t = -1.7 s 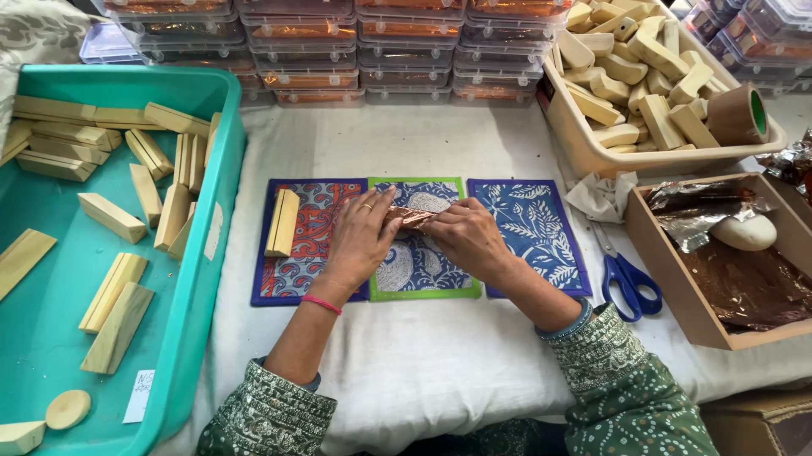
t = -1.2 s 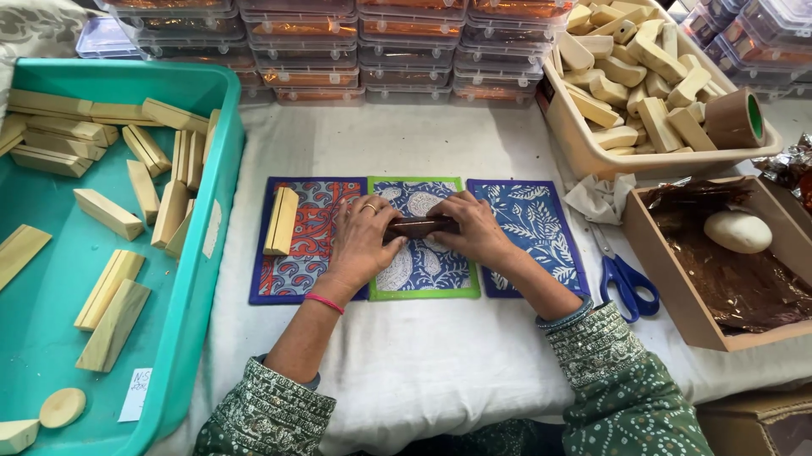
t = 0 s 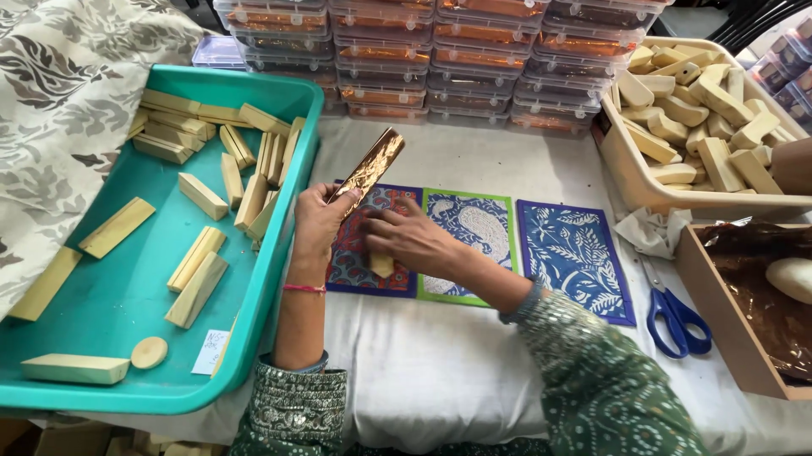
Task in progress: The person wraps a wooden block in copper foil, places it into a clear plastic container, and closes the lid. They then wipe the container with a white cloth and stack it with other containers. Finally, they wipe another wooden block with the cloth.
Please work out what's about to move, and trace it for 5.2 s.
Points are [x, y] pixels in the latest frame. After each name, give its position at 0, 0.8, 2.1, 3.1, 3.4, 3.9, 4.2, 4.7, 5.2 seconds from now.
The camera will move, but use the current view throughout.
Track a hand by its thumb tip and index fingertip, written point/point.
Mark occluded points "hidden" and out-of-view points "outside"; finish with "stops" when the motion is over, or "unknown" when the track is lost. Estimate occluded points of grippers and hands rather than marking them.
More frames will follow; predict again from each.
copper foil-wrapped block: [367, 171] [347, 200] [350, 210] stops
grooved wooden block: [381, 253] [530, 231] [503, 223] [512, 224] [514, 223] [531, 220] [529, 218] stops
copper foil sheet: [761, 304] [761, 304] [761, 304] [778, 273] outside [689, 173] [526, 192] [497, 252] [497, 254]
left hand: [356, 190]/[352, 189] [343, 216]/[326, 220] [467, 235]/[475, 205] [471, 236]/[478, 206] [471, 235]/[478, 205] [503, 228]/[495, 196] [484, 209]/[511, 220] [451, 228]/[462, 197] [448, 221]/[460, 193]
right hand: [390, 253]/[369, 241] [524, 249]/[529, 212] [725, 288]/[719, 267] outside outside [775, 216]/[758, 229] [597, 232]/[599, 229] [509, 311]/[507, 287] [491, 309]/[513, 250]

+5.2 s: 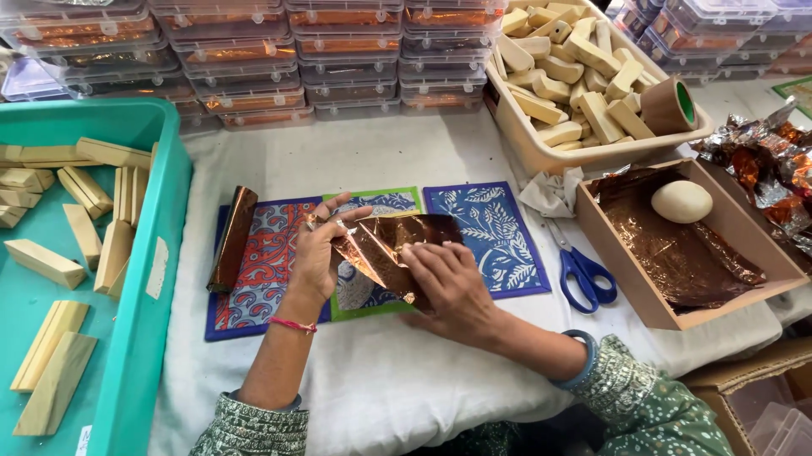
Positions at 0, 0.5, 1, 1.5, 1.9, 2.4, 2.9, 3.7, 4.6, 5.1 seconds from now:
grooved wooden block: [396, 214] [396, 214] [396, 214] [396, 214] [396, 214] [417, 198] [359, 208] [361, 219] [372, 212] [376, 213]
copper foil sheet: [396, 253] [393, 216] [366, 268] [380, 277] [376, 272] [365, 260] [359, 261] [363, 265] [379, 255] [382, 255]
left hand: [341, 228]/[349, 195] [355, 216]/[350, 189] [310, 194]/[289, 172] [357, 224]/[352, 216] [378, 230]/[373, 230] [393, 252]/[384, 226] [400, 260]/[390, 229] [344, 227]/[331, 194] [332, 209]/[293, 167] [362, 224]/[358, 195]
right hand: [398, 314]/[405, 249] [446, 210]/[439, 214] [408, 258]/[405, 244] [410, 252]/[407, 235] [416, 234]/[416, 237] [434, 212]/[436, 195] [387, 216]/[385, 198] [404, 197]/[406, 175] [411, 189]/[404, 173] [405, 189]/[405, 182]

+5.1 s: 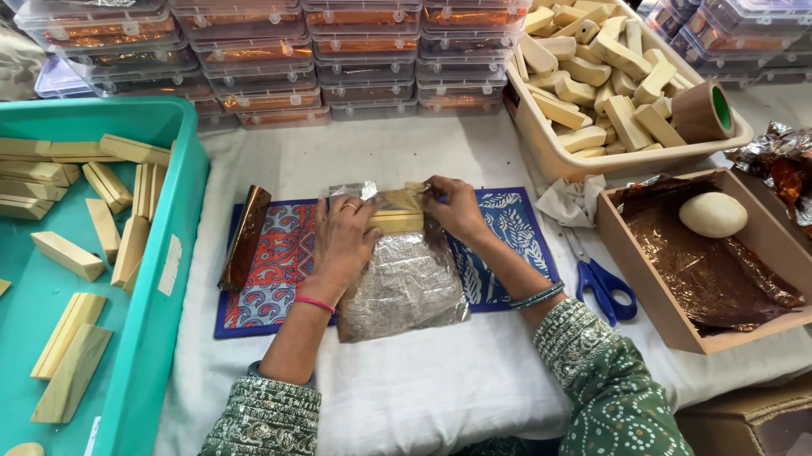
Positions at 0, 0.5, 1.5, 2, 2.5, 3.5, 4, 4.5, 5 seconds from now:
left hand: [380, 234]/[376, 204] [358, 227]/[322, 167] [356, 234]/[359, 232] [371, 235]/[359, 211] [370, 237]/[364, 214] [371, 238]/[367, 203] [373, 237]/[369, 213] [374, 236]/[370, 213] [381, 251]/[384, 245]
right hand: [424, 199]/[425, 191] [429, 208]/[424, 202] [412, 208]/[414, 201] [414, 230]/[412, 210] [424, 227]/[415, 206] [414, 225]/[408, 205] [416, 227]/[413, 207] [412, 222]/[402, 204] [409, 223]/[401, 204]

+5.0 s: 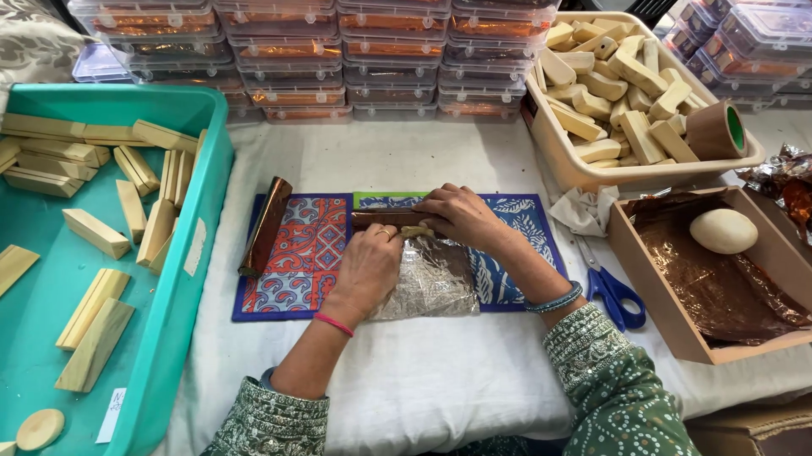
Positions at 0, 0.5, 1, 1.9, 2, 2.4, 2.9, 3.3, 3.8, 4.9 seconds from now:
copper foil sheet: [416, 260] [415, 239] [416, 242] [411, 235] [413, 234] [413, 233] [410, 230] [406, 224] [403, 227] [407, 212]
left hand: [395, 250]/[398, 244] [415, 272]/[404, 237] [414, 285]/[412, 270] [437, 304]/[423, 268] [434, 299]/[418, 271] [429, 297]/[417, 274] [425, 289]/[406, 271] [426, 290]/[407, 266] [423, 289]/[406, 265] [395, 251]/[384, 234]
right hand: [424, 225]/[417, 206] [428, 221]/[419, 199] [427, 224]/[417, 203] [431, 219]/[424, 206] [428, 218]/[425, 205] [429, 218]/[424, 202] [423, 221]/[419, 201] [426, 212]/[418, 189] [426, 229]/[421, 207] [433, 218]/[439, 206]

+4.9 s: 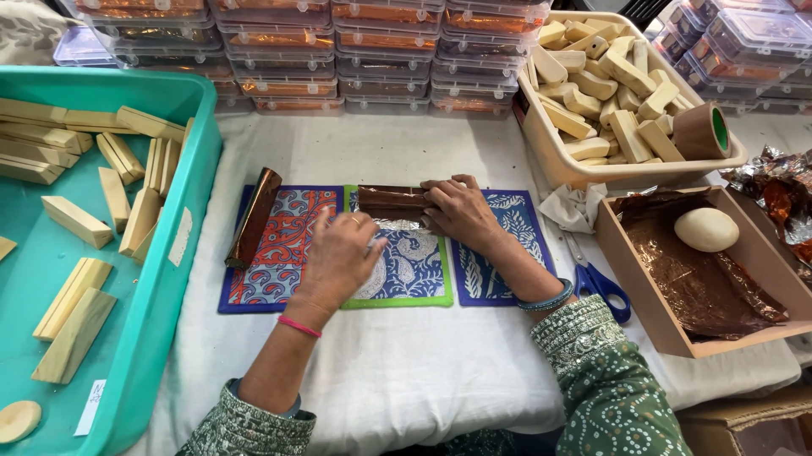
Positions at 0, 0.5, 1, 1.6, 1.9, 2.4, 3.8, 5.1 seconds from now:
copper foil sheet: [398, 205] [399, 208] [406, 196] [396, 199] [395, 200] [391, 207] [394, 201] [286, 195]
left hand: [386, 243]/[375, 227] [378, 221]/[373, 180] [386, 220]/[376, 196] [399, 231]/[385, 206] [376, 209]/[369, 211] [376, 211]/[369, 173] [378, 227]/[370, 228] [276, 220]/[257, 204]
right hand: [424, 211]/[430, 199] [424, 219]/[427, 211] [425, 198]/[427, 196] [414, 214]/[412, 190] [413, 221]/[406, 210] [414, 229]/[404, 224] [402, 206]/[400, 204] [281, 200]/[296, 214]

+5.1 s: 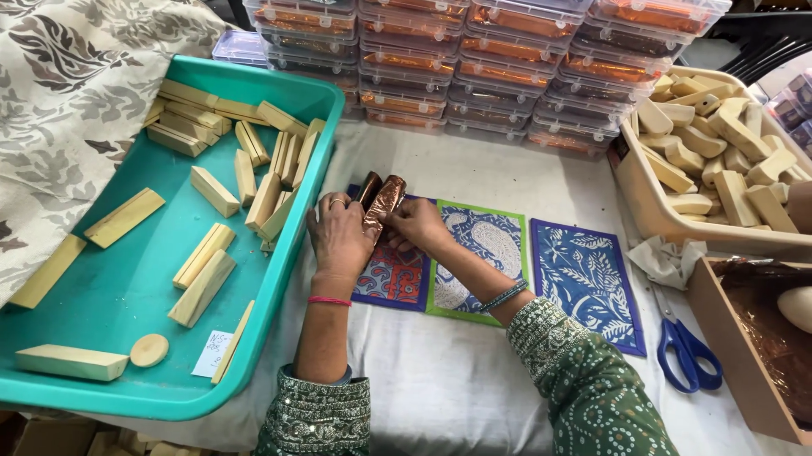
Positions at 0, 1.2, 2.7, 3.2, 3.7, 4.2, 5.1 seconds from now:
copper foil sheet: [381, 209] [355, 226] stops
clear plastic container: hidden hidden hidden hidden hidden [593, 291] [509, 243]
white cloth: [666, 261] [666, 261] [666, 261] [666, 261] [666, 261] [666, 261] [614, 228]
left hand: [374, 232]/[360, 214] [495, 272]/[494, 249] [485, 277]/[482, 248] [488, 277]/[485, 248] [488, 274]/[485, 245] [506, 253]/[518, 248] [480, 235]/[484, 225]
right hand: [380, 214]/[388, 228] outside unknown

